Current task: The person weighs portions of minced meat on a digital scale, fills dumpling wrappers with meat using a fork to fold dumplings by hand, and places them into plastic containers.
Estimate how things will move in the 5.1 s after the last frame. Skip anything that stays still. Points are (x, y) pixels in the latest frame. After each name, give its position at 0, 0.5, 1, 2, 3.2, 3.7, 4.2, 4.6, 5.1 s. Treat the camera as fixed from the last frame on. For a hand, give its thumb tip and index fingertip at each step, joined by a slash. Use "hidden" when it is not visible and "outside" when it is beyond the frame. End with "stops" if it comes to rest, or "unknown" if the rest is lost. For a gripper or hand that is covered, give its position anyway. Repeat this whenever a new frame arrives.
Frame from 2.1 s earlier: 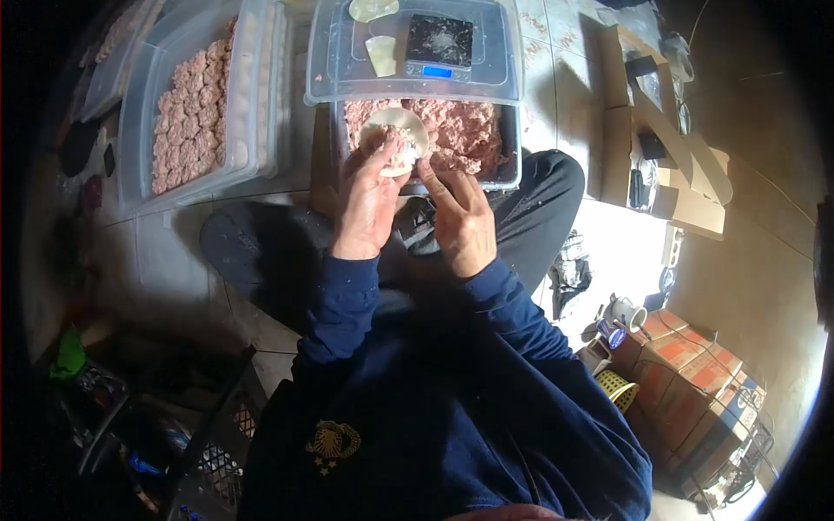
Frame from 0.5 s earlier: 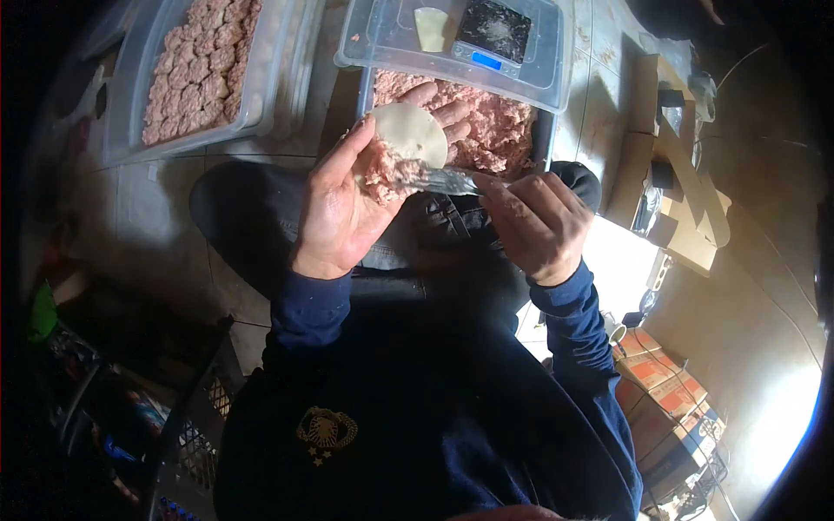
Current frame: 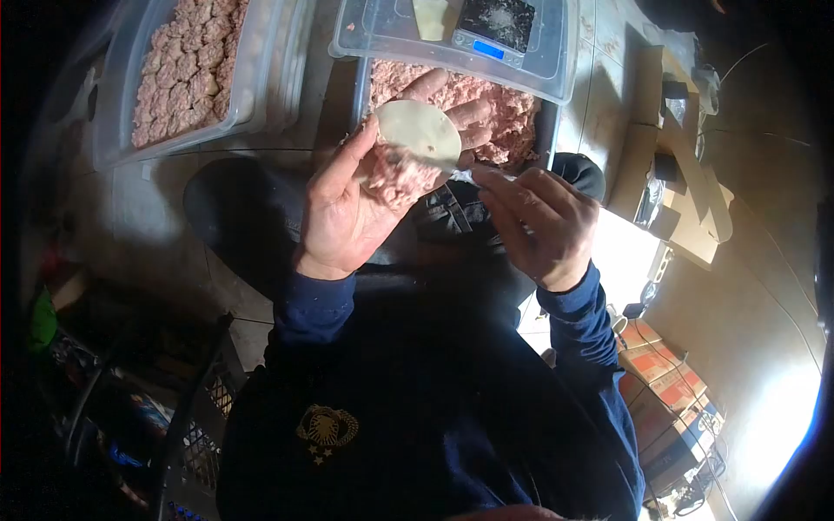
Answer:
metal fork: (459, 173) (461, 185) (464, 194) (500, 112) (450, 172) (456, 168) (519, 197) (477, 179) (489, 210)
dumpling wrapper / meat dumpling: (410, 148) (400, 152) (410, 155) (359, 113) (388, 138) (407, 148) (400, 166) (432, 170) (423, 207)
left hand: (371, 107)/(435, 79) (369, 111)/(441, 89) (384, 125)/(434, 106) (363, 113)/(369, 83) (361, 117)/(400, 86) (381, 123)/(430, 93) (431, 246)/(443, 153) (482, 249)/(506, 149) (496, 238)/(503, 113)
right hand: (492, 199)/(488, 175) (485, 202)/(484, 185) (486, 207)/(486, 198) (503, 118)/(508, 117) (475, 190)/(473, 185) (491, 182)/(481, 174) (533, 220)/(521, 224) (502, 193)/(490, 190) (513, 226)/(508, 219)

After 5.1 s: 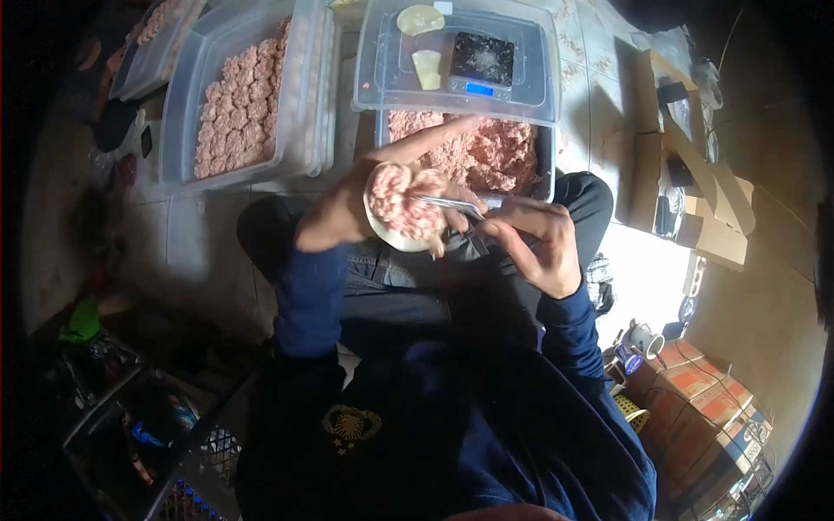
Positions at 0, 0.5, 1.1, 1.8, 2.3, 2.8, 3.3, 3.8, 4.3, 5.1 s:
metal fork: (469, 211) (464, 217) (439, 216) (462, 198) (454, 202) (456, 200) (463, 211) (471, 201) (556, 205) (555, 207)
dumpling wrapper / meat dumpling: (405, 204) (413, 205) (388, 193) (407, 170) (405, 178) (403, 183) (407, 188) (425, 179) (490, 47) (499, 47)
left hand: (446, 210)/(468, 134) (443, 259)/(463, 129) (438, 240)/(446, 143) (451, 190)/(432, 162) (450, 196)/(428, 180) (439, 194)/(419, 186) (460, 202)/(450, 145) (466, 210)/(452, 180) (508, 65)/(498, 49) (486, 43)/(490, 9)
right hand: (490, 221)/(488, 218) (479, 234)/(475, 228) (460, 229)/(459, 223) (482, 215)/(485, 205) (481, 222)/(481, 215) (474, 212)/(478, 208) (480, 221)/(484, 219) (490, 215)/(495, 216) (569, 212)/(565, 225) (562, 211)/(555, 222)

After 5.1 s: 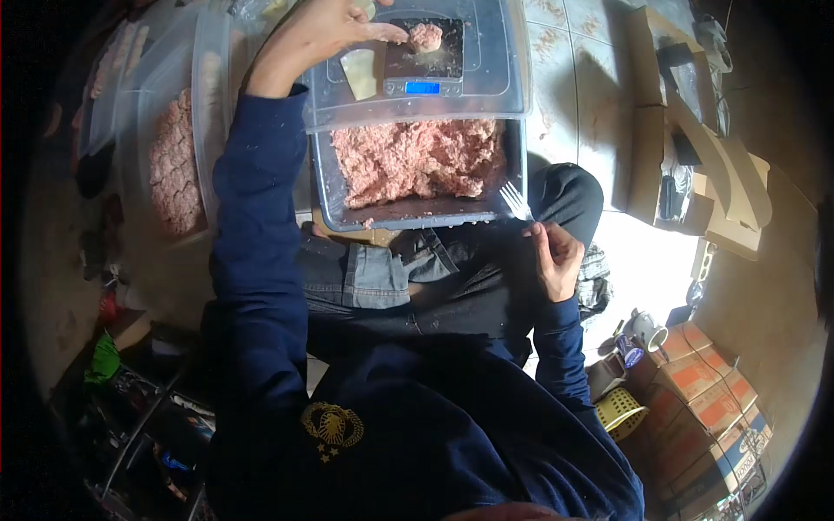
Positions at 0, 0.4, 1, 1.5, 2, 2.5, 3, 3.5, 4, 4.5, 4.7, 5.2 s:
metal fork: (528, 218) (528, 215) (528, 208) (442, 250) (444, 216) (469, 261) (359, 292) (362, 324) (401, 253) (414, 278) (446, 261) (423, 211)
dumpling wrapper / meat dumpling: (425, 38) (423, 40) (428, 41) (355, 179) (329, 186) (366, 210) (309, 251) (323, 258) (197, 233) (156, 225) stops
left hand: (402, 39)/outside (424, 44)/outside (442, 53)/(441, 27) (369, 179)/(368, 133) (357, 167)/(325, 118) (413, 219)/(385, 216) (359, 275)/(323, 204) (363, 292)/(344, 272) (219, 253)/(202, 215) (157, 236)/(159, 216) (155, 242)/(158, 221) (156, 239)/(158, 213)
right hand: (536, 224)/(530, 233) (535, 222)/(528, 234) (541, 220)/(533, 225) (459, 277)/(463, 269) (461, 244)/(458, 241) (492, 293)/(488, 277) (389, 320)/(391, 305) (395, 350)/(393, 341) (419, 282)/(419, 275) (431, 287)/(437, 286) (465, 274)/(471, 276) (433, 216)/(443, 216)

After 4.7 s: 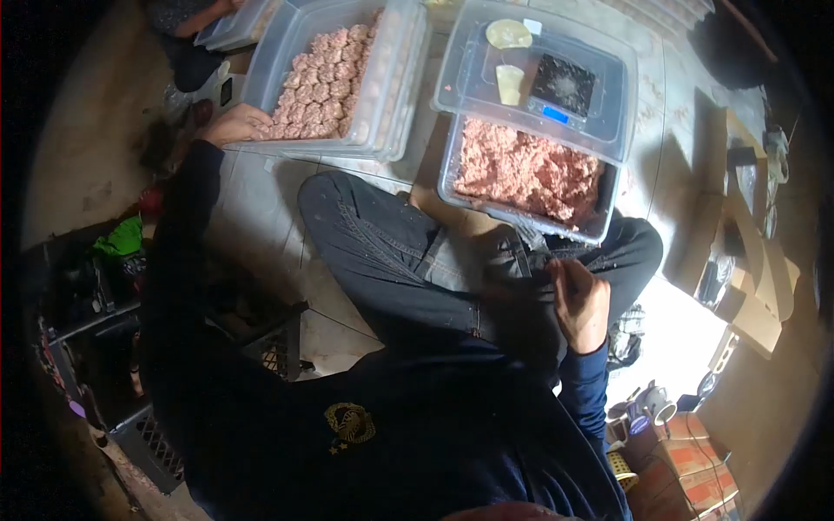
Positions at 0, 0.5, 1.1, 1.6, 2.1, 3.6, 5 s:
metal fork: (542, 250) (534, 205) (543, 199) (552, 194) (570, 206) hidden (515, 215)
dumpling wrapper / meat dumpling: (509, 83) (509, 83) (515, 93) (472, 106) (487, 147) (412, 173) (467, 204)
left hand: (257, 140)/(267, 125) (259, 138)/(271, 118) (517, 89)/(512, 83) (432, 76)/(473, 86) (472, 148)/(485, 129) (387, 165)/(411, 154) (467, 195)/(489, 192)
right hand: (555, 264)/(558, 270) (542, 211)/(547, 216) (496, 190)/(503, 188) (557, 201)/(561, 196) (573, 216)/(571, 213) (487, 156)/(496, 162) (543, 226)/(535, 214)

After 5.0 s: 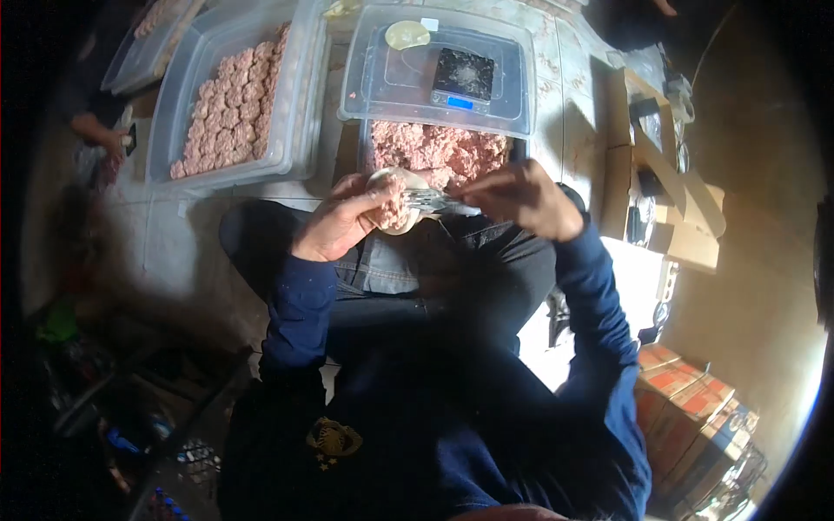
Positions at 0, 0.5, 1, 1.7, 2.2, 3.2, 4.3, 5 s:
metal fork: (446, 199) (446, 181) (430, 181) (448, 207) (448, 206) (400, 221) (429, 212) (427, 223)
dumpling wrapper / meat dumpling: (394, 201) (383, 166) (400, 170) (397, 206) (377, 194) (355, 201) (369, 194) (374, 204)
left hand: (395, 190)/(415, 183) (372, 159)/(390, 144) (371, 156)/(405, 138) (436, 235)/(439, 198) (417, 235)/(435, 188) (394, 244)/(422, 170) (407, 205)/(395, 193) (414, 225)/(399, 204)
right hand: (474, 203)/(463, 194) (466, 186)/(465, 190) (447, 188)/(447, 195) (470, 215)/(466, 222) (469, 211)/(469, 214) (423, 241)/(424, 236) (443, 224)/(453, 227) (449, 237)/(449, 231)

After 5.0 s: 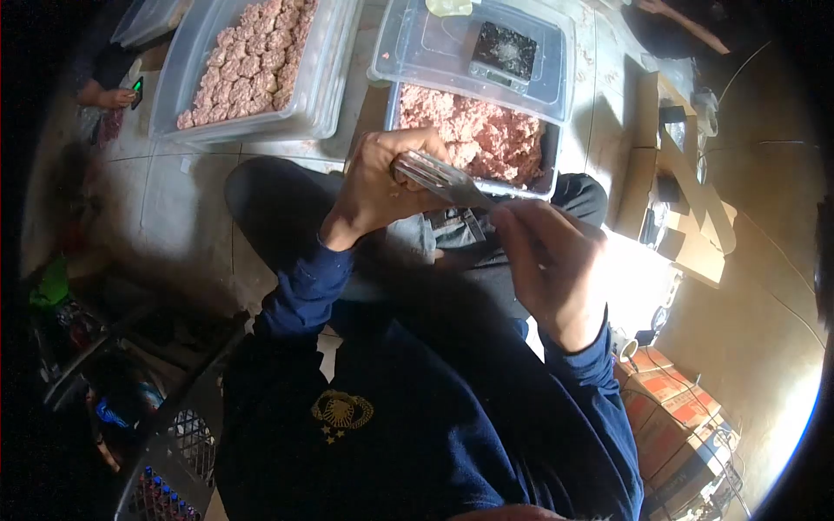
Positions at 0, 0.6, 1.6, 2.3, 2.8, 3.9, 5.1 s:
metal fork: (480, 199) (491, 198) (504, 204) (576, 195) (564, 205) (556, 203) (555, 198)
dumpling wrapper / meat dumpling: (410, 171) (418, 162) (453, 175) (524, 47) (525, 43) (502, 33) (173, 114)
left hand: (451, 198)/(439, 175) (463, 159)/(454, 140) (496, 173)/(467, 172) (539, 66)/(532, 53) (526, 53)/(531, 10) (502, 52)/(505, 31) (165, 132)/(187, 104)
right hand: (502, 217)/(502, 211) (510, 213)/(507, 222) (518, 222)/(523, 222) (587, 211)/(582, 226) (570, 218)/(566, 233) (565, 212)/(556, 220) (563, 212)/(557, 208)

